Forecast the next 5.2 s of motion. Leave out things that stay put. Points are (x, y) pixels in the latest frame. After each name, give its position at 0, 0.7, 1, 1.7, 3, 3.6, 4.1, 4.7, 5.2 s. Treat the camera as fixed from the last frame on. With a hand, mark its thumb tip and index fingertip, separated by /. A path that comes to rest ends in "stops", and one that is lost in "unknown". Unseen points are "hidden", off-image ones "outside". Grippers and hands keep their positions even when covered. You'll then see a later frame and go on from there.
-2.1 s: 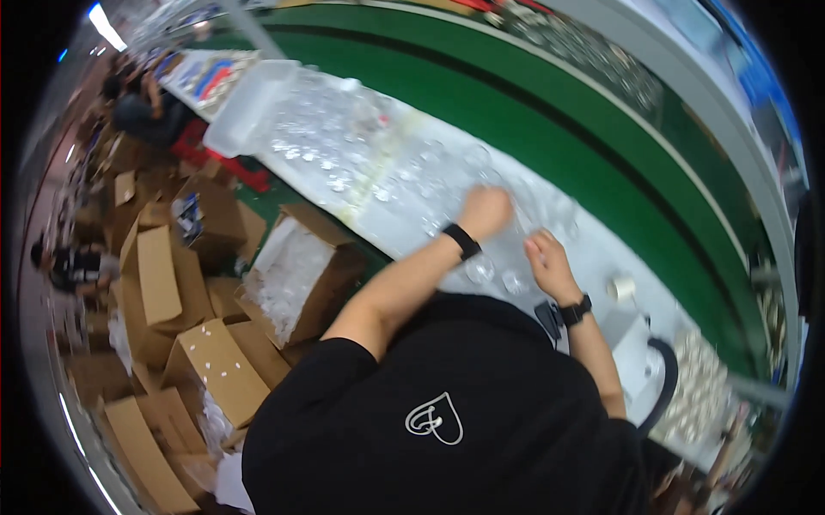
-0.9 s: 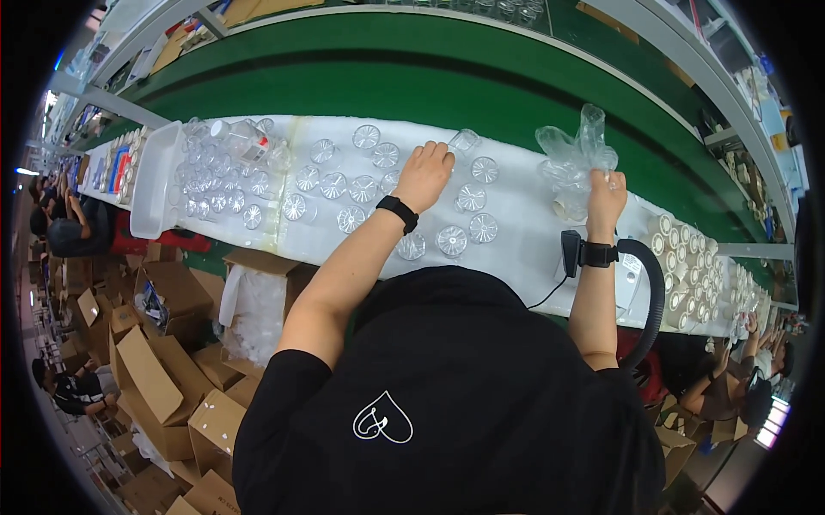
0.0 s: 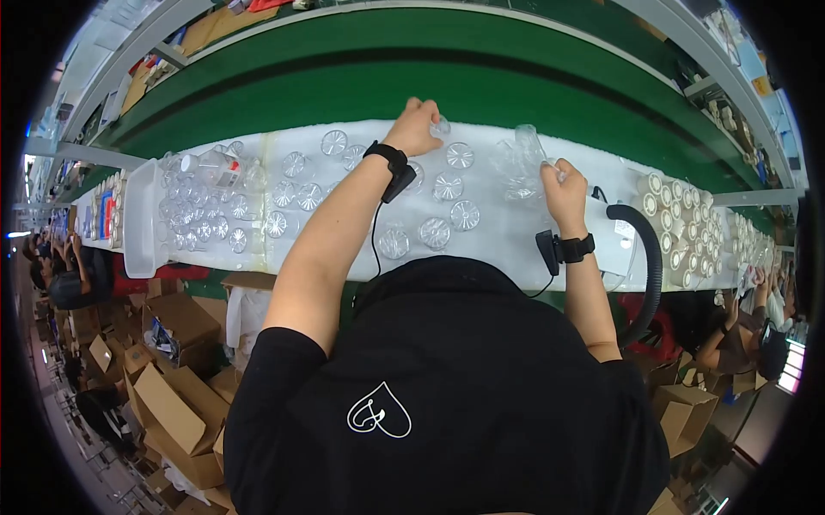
bunch of clear plastic bags: (525, 167) (451, 221) (464, 231) (460, 208) (453, 161) (413, 201) (393, 221) (403, 210) (403, 210)
clear ribbed glass cup: (440, 127) (420, 136) (411, 140) stops
left hand: (439, 147)/(437, 125) (443, 239)/(438, 209) (460, 233)/(452, 206) (443, 200)/(444, 198) (393, 261)/(389, 229) (391, 278)/(379, 238) (392, 268)/(376, 232) (371, 242)/(376, 227) (393, 249)/(386, 223)
right hand: (543, 167)/(556, 182) (440, 209)/(436, 204) (452, 203)/(457, 208) (455, 181)/(466, 191) (420, 207)/(410, 195) (393, 238)/(389, 233) (389, 244)/(386, 237) (405, 239)/(398, 218) (393, 222)/(395, 211)

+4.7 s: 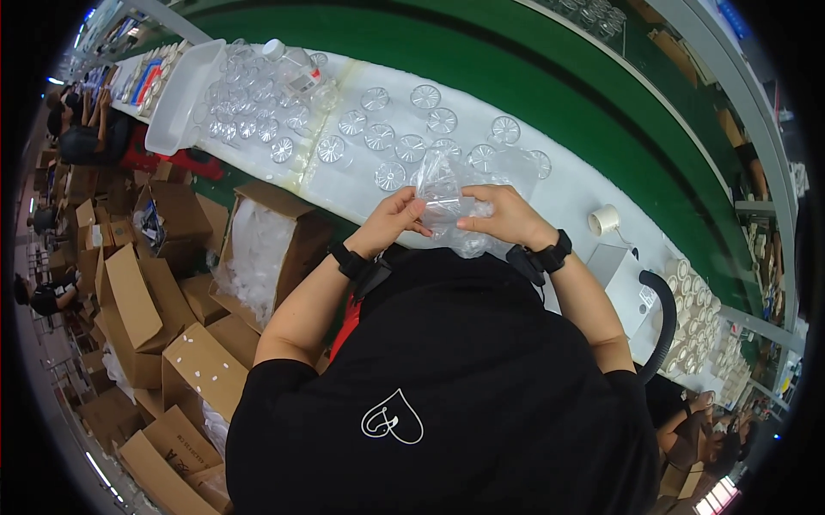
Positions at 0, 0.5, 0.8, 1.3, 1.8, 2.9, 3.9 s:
bunch of clear plastic bags: (470, 191) (479, 191) (473, 196) (477, 190) (510, 196) (484, 210) (462, 222)
clear ribbed glass cup: (441, 210) (443, 203) (444, 210) (436, 199) (439, 200) (432, 199) (466, 215)
left hand: (426, 207)/(433, 195) (444, 223)/(446, 196) (443, 229)/(450, 197) (407, 197)/(446, 176) (455, 230)/(447, 166) (434, 237)/(450, 187) (437, 168)/(423, 180)
right hand: (462, 219)/(462, 196) (465, 198)/(470, 189) (478, 179)/(478, 174) (466, 225)/(468, 220) (488, 190)/(490, 170) (509, 199)/(508, 187) (457, 227)/(456, 202)

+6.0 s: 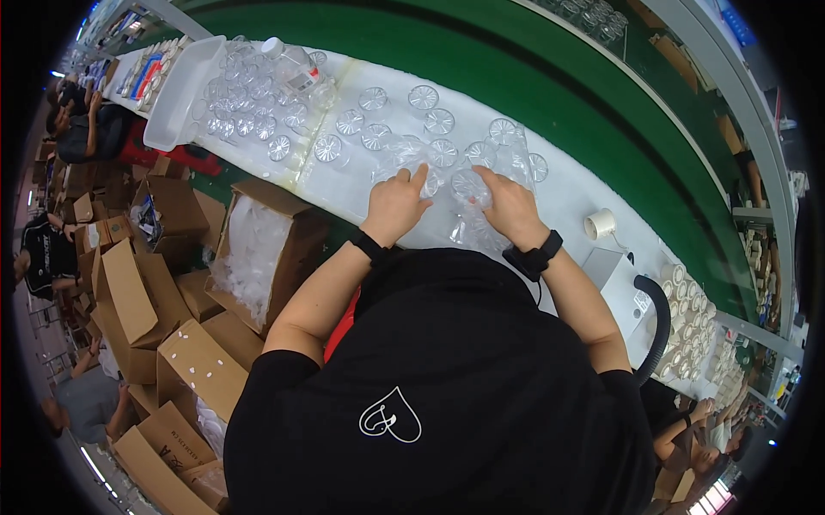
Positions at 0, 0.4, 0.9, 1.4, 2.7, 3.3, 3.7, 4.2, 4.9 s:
bunch of clear plastic bags: (490, 200) (549, 149) (460, 181) (471, 176) (608, 234) (664, 307) (643, 312) (526, 356) (507, 512)
left hand: (424, 202)/(424, 169) (417, 193)/(414, 190) (423, 211)/(413, 171) (420, 208)/(412, 184) (423, 216)/(439, 187) (458, 256)/(470, 227) (454, 238)/(462, 227) (499, 381)/(543, 362) (521, 508)/(516, 510)
right hand: (472, 200)/(481, 173) (513, 161)/(517, 151) (453, 187)/(441, 178) (490, 145)/(485, 145) (642, 257)/(632, 260) (691, 357)/(689, 344) (658, 362)/(664, 349) (510, 357)/(524, 355) outside

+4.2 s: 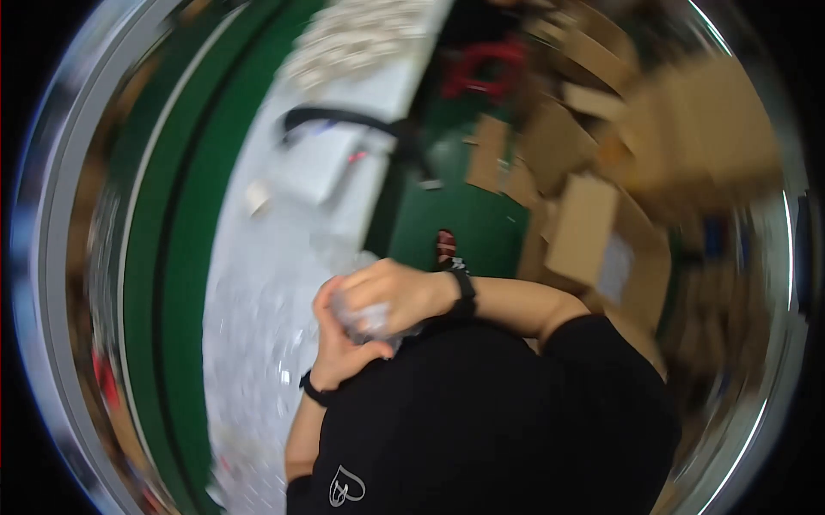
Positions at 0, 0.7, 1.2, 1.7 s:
bunch of clear plastic bags: (361, 309) (618, 186) (646, 245) (638, 302)
left hand: (397, 327)/(367, 283) (612, 165)/(616, 167) (655, 250)/(654, 249) (643, 312)/(651, 322)
right hand: (366, 326)/(357, 317) (638, 185)/(637, 187) (658, 257)/(652, 241) (642, 305)/(647, 298)

